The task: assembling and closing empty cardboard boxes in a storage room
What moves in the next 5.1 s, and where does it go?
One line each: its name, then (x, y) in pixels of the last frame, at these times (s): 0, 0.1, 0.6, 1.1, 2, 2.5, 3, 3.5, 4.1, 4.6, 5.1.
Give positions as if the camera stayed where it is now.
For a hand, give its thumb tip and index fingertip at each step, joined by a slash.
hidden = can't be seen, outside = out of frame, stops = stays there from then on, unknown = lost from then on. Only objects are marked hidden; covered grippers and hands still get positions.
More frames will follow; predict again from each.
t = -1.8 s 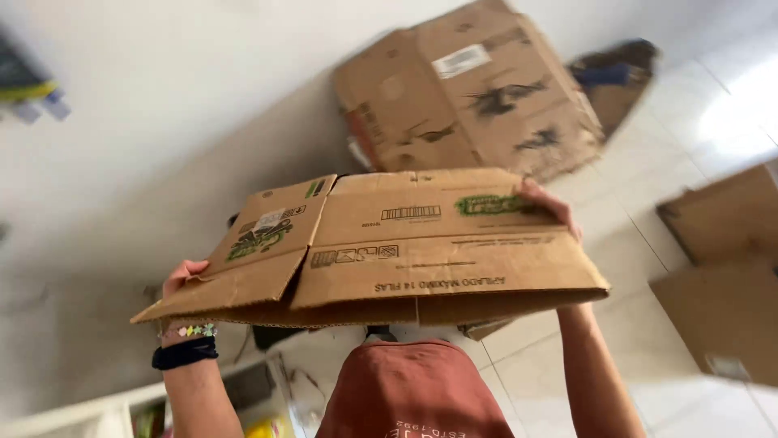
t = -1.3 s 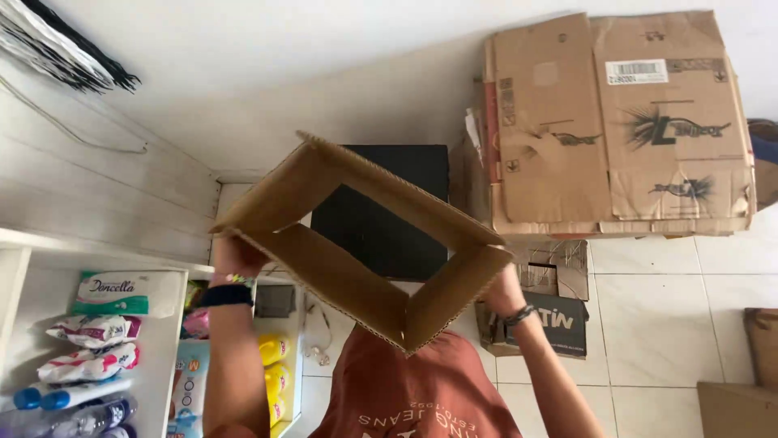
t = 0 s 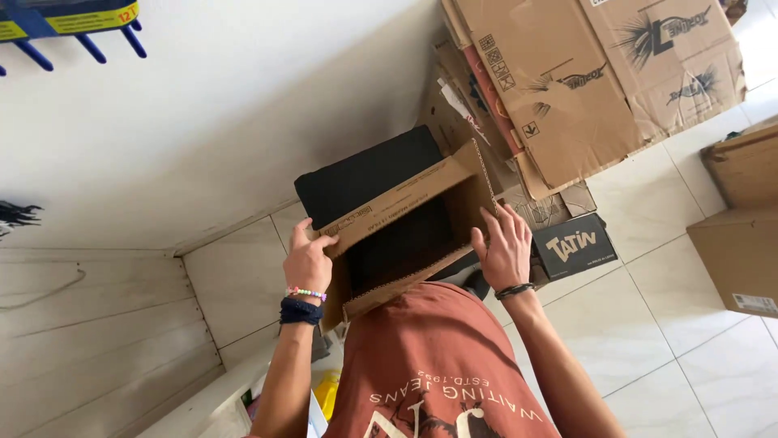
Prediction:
small cardboard box with green print: (407, 237) (409, 236) (411, 235) (409, 234) (406, 246) (421, 235) (420, 241) (422, 244) (415, 234) stops
left hand: (317, 251)/(336, 243) (324, 250)/(341, 244) (347, 245)/(344, 240) (349, 230)/(347, 211) (390, 262)/(368, 207) (393, 266)/(345, 242) (421, 250)/(383, 212) (433, 217)/(400, 180) (410, 201)/(395, 179) (418, 204)/(400, 175) (419, 179)/(401, 173)
right hand: (473, 230)/(482, 209) (463, 230)/(491, 202) (438, 212)/(455, 189) (439, 213)/(465, 178) (418, 221)/(436, 204) (409, 183)/(444, 163) (406, 183)/(412, 150) (420, 180)/(420, 153) (432, 165)/(425, 155) (432, 177)/(419, 154) (440, 169)/(423, 152)

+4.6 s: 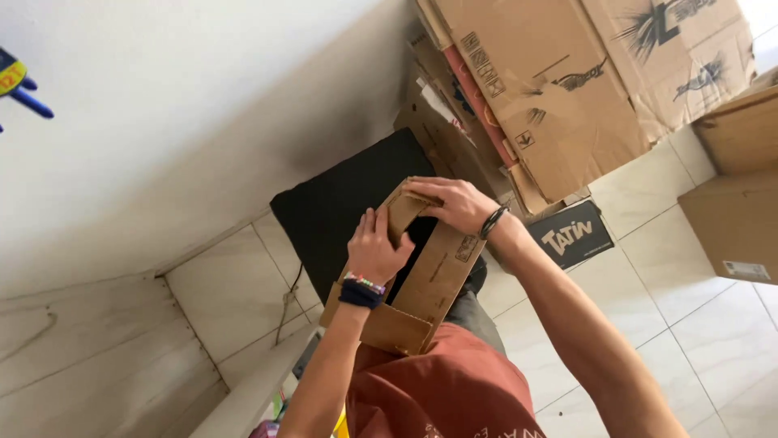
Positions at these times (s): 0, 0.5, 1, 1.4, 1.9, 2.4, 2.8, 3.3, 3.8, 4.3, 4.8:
small cardboard box with green print: (407, 268) (405, 270) (402, 261) (404, 248) (401, 226) (403, 293) (400, 292) (403, 299) (401, 290) (400, 288) (390, 286)
left hand: (405, 235)/(383, 205) (404, 209)/(384, 201) (415, 209)/(381, 193) (430, 211)/(380, 175) (382, 204)/(316, 191) (389, 269)/(384, 223) (427, 276)/(443, 236) (435, 276)/(435, 239) (430, 254)/(430, 226) (440, 266)/(432, 234) (438, 289)/(454, 260)
right hand: (419, 210)/(402, 184) (426, 200)/(406, 182) (412, 246)/(411, 194) (433, 287)/(455, 252) (463, 258)/(477, 231) (433, 286)/(429, 233) (441, 280)/(441, 231) (456, 293)/(460, 245) (453, 286)/(465, 250) (427, 297)/(447, 261) (446, 269)/(473, 248)

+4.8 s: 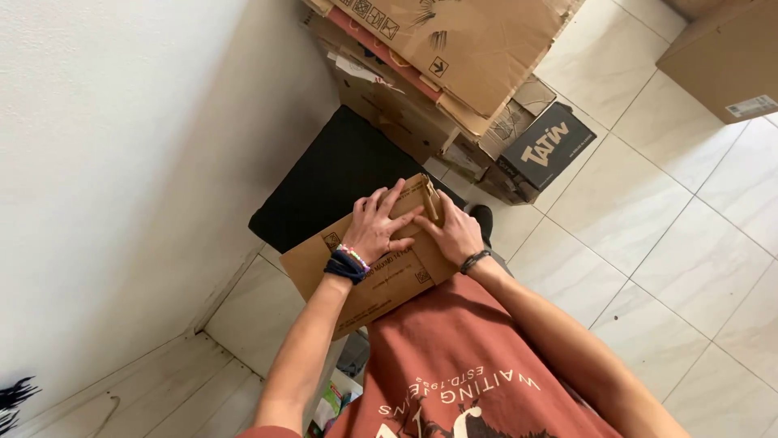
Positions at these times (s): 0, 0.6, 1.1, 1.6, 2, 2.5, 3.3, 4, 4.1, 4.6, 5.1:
small cardboard box with green print: (371, 255) (381, 252) (378, 253) (377, 251) (379, 250) (379, 251) (338, 205) (360, 228) (359, 223) (356, 228) (355, 228)
left hand: (416, 240)/(420, 209) (345, 214)/(331, 194) (322, 255)/(297, 252) (328, 261)/(293, 253) (321, 258)/(297, 253) (314, 258)/(299, 255) (239, 296)/(261, 281) (354, 242)/(314, 208) (368, 252)/(336, 225) (363, 261)/(339, 231) (302, 256)/(252, 250)
right hand: (416, 219)/(437, 190) (436, 207)/(442, 195) (437, 205)/(440, 194) (442, 195)/(444, 186) (434, 204)/(441, 193) (434, 202)/(441, 194) (457, 193)/(442, 182) (420, 233)/(428, 171) (417, 224)/(424, 173) (413, 209)/(402, 172) (368, 224)/(372, 193)

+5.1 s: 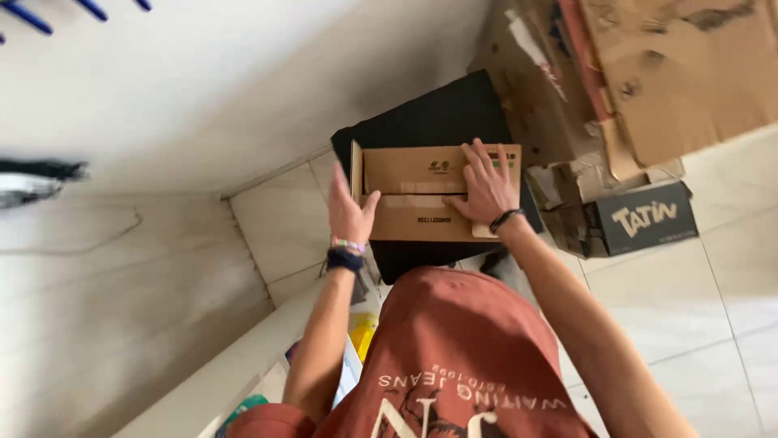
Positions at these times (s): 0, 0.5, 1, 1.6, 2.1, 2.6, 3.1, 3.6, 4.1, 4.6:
small cardboard box with green print: (435, 195) (430, 191) (436, 185) (435, 171) (440, 171) (446, 169) (443, 161) (444, 157) stops
left hand: (374, 192)/(336, 162) (351, 185)/(334, 154) (356, 186)/(352, 137) (355, 181)/(342, 133) (356, 178)/(350, 132) (351, 187)/(358, 146) (354, 193)/(366, 162) (367, 166)/(360, 132) (355, 154)/(344, 105) (357, 165)/(374, 143)
right hand: (446, 197)/(469, 171) (419, 189)/(400, 144) (416, 190)/(405, 153) (418, 145)/(418, 132) (387, 175)/(368, 138) (392, 162)/(381, 139) (405, 156)/(393, 137) (380, 162)/(371, 151) (388, 149)/(377, 141) (395, 139)/(383, 134)

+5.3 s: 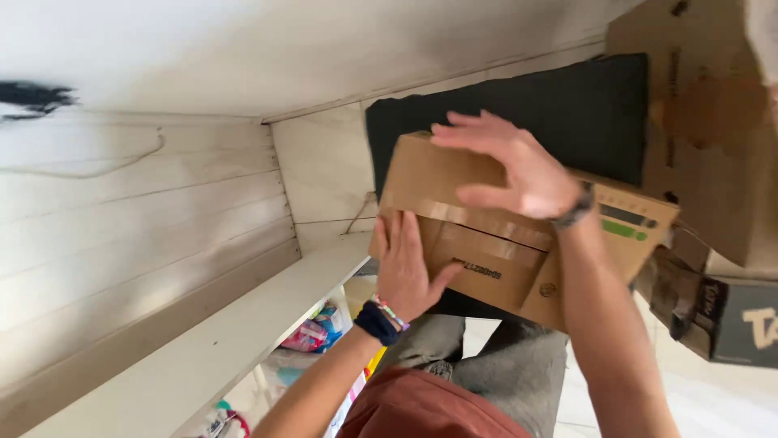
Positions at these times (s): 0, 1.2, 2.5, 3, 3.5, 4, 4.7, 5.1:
small cardboard box with green print: (517, 231) (493, 270) (537, 285) (530, 287) (524, 286) (518, 284) (508, 272) (513, 267)
left hand: (460, 266)/(411, 211) (477, 272)/(470, 239) (448, 198)/(489, 182) (430, 208)/(470, 201) (494, 258)/(495, 232) (448, 238)/(419, 194) (451, 212)/(429, 187) (470, 228)/(441, 195)
right hand: (455, 187)/(434, 140) (507, 238)/(573, 176) (530, 243)/(533, 197) (541, 239)/(535, 201) (504, 253)/(517, 201) (494, 292)/(503, 225) (560, 342)/(599, 325) (581, 324)/(613, 312)

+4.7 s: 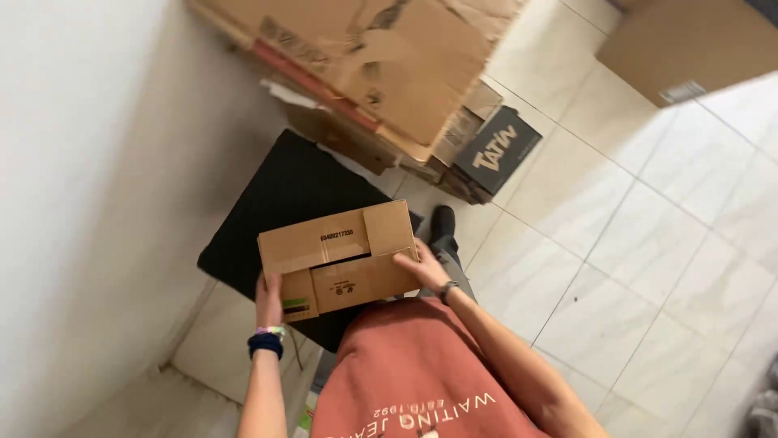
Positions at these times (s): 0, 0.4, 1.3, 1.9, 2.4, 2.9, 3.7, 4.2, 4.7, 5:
small cardboard box with green print: (340, 259) (336, 253) (482, 185) (477, 113) stops
large Topline cardboard box: (371, 58) (371, 58) (371, 58) (371, 58) (371, 58) outside outside outside (357, 268) (319, 293)
left hand: (276, 262)/(265, 266) (285, 257)/(269, 262) (430, 210)/(409, 217) (442, 147)/(423, 162) (458, 162)/(428, 167) (354, 110)/(329, 122) (323, 91)/(300, 113) (275, 156)/(257, 140) (298, 419)/(282, 402) (345, 372)/(326, 359)
right hand: (388, 259)/(402, 235) (390, 242)/(403, 224) (544, 158)/(551, 152) (511, 76)/(513, 62) (503, 108)/(512, 84) outside outside outside outside/(317, 60) (322, 126)/(313, 151)

